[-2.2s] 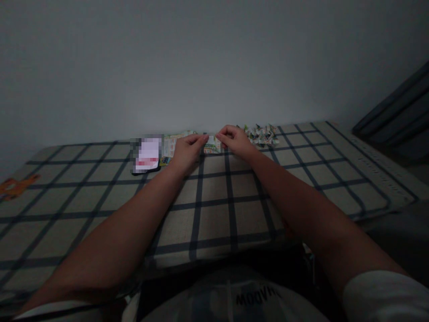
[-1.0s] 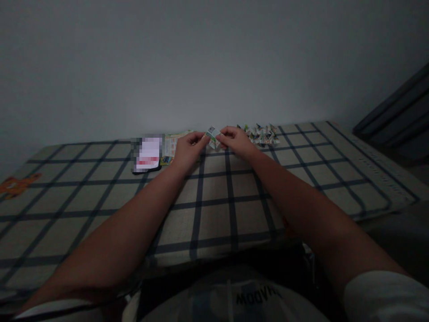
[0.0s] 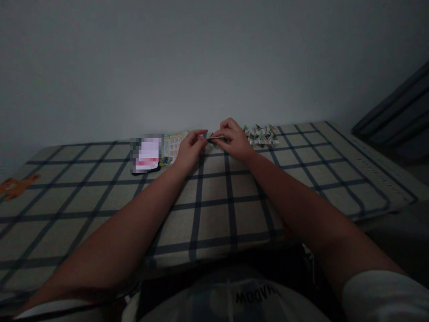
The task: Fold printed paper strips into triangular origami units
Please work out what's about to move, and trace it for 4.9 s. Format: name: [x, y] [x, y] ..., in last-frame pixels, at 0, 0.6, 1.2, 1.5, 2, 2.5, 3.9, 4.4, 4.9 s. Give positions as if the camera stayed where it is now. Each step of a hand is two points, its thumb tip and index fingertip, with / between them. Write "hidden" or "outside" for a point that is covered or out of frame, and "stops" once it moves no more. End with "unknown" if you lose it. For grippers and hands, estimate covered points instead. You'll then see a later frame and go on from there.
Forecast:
left hand: [207, 141]/[207, 132] [210, 135]/[207, 131] [213, 141]/[210, 136] [212, 142]/[210, 138] [212, 143]/[210, 142] [214, 144]/[212, 137] [214, 140]/[206, 136] [210, 139]/[204, 134] [211, 139]/[204, 139]

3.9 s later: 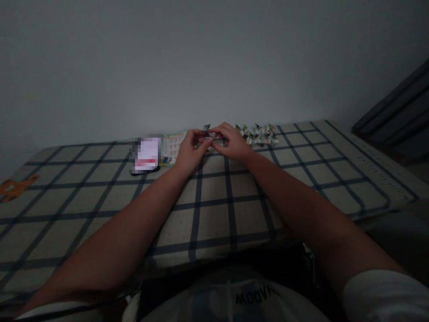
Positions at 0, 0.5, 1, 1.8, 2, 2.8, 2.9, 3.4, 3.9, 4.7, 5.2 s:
folded printed paper piece: [208, 135] [209, 138] [211, 144] [211, 147] [211, 148] [211, 144] [211, 145] [210, 145] [211, 144] [210, 145] [208, 136]
left hand: [213, 140]/[205, 136] [209, 139]/[204, 134] [210, 139]/[204, 139] [207, 145]/[203, 144] [207, 145]/[204, 144] [209, 139]/[207, 139] [209, 139]/[207, 136] [209, 138]/[207, 134] [209, 139]/[207, 136] [210, 137]/[209, 139] [200, 126]/[203, 132]
right hand: [212, 143]/[207, 135] [214, 139]/[212, 137] [213, 141]/[212, 139] [214, 145]/[215, 147] [214, 145]/[214, 147] [213, 141]/[211, 138] [213, 140]/[211, 137] [213, 139]/[209, 135] [211, 140]/[207, 133] [210, 143]/[213, 145] [213, 138]/[212, 140]

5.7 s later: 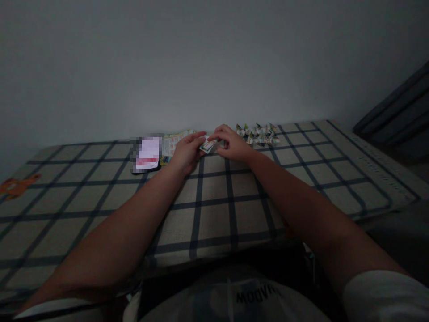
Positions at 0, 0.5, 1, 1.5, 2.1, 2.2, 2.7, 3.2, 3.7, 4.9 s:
folded printed paper piece: [208, 145] [210, 146] [212, 140] [210, 134] [213, 138] [213, 139] [213, 148] [216, 148] [214, 142] [219, 147]
left hand: [207, 139]/[205, 134] [210, 137]/[211, 137] [214, 139]/[209, 125] [206, 132]/[206, 138] [213, 137]/[211, 139] [212, 139]/[209, 142] [214, 140]/[212, 142] [217, 142]/[214, 144] [211, 139]/[210, 140] [213, 145]/[212, 148]
right hand: [214, 149]/[207, 143] [211, 142]/[213, 146] [213, 134]/[218, 142] [213, 138]/[209, 135] [213, 140]/[212, 141] [213, 138]/[212, 140] [211, 143]/[210, 143] [212, 140]/[217, 140] [212, 134]/[214, 133] [212, 136]/[218, 143]

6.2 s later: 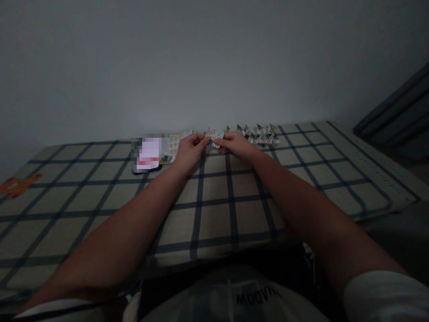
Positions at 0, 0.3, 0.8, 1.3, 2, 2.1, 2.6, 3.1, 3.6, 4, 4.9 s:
right hand: [211, 141]/[217, 147] [212, 145]/[218, 150] [210, 147]/[217, 153] [211, 148]/[218, 154] [216, 139]/[220, 145] [215, 138]/[219, 144] [212, 145]/[217, 147] [214, 145]/[218, 147] [215, 137]/[220, 145] [216, 137]/[219, 141] [220, 143]/[218, 139]

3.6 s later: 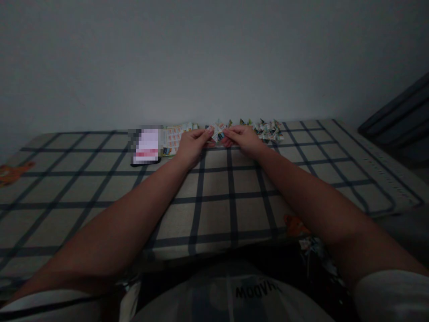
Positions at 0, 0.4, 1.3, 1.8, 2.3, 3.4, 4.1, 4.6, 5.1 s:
left hand: [216, 130]/[213, 138] [218, 132]/[215, 137] [215, 137]/[217, 133] [221, 138]/[221, 133] [215, 128]/[216, 141] [216, 138]/[217, 134] [218, 136]/[215, 137] stops
right hand: [218, 130]/[223, 139] [218, 130]/[222, 135] [222, 136]/[220, 133] [221, 137]/[220, 134] [219, 129]/[220, 135] [221, 134]/[218, 128] [220, 134]/[218, 127] [219, 135]/[218, 135] [220, 134]/[220, 138]

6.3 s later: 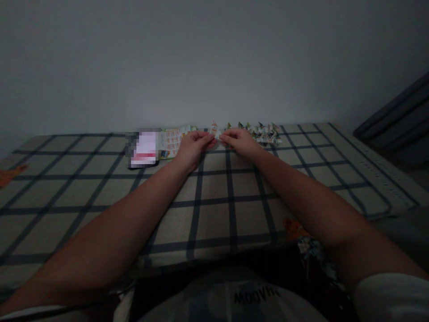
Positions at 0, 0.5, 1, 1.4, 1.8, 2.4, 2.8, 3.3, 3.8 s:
folded printed paper piece: [216, 132] [213, 138] [209, 142] [209, 140] [209, 142] [213, 141] [212, 140] [219, 140] [216, 136]
left hand: [216, 134]/[209, 138] [215, 132]/[212, 141] [208, 126]/[203, 145] [205, 126]/[208, 142] [207, 124]/[210, 140] [215, 128]/[209, 148] [211, 124]/[209, 145] [220, 133]/[220, 139] [219, 133]/[219, 138]
right hand: [218, 137]/[221, 142] [216, 141]/[218, 144] [214, 145]/[224, 148] [214, 144]/[224, 149] [214, 146]/[220, 152] [210, 147]/[222, 152] [210, 145]/[221, 153] [216, 146]/[228, 150] [213, 141]/[217, 140]

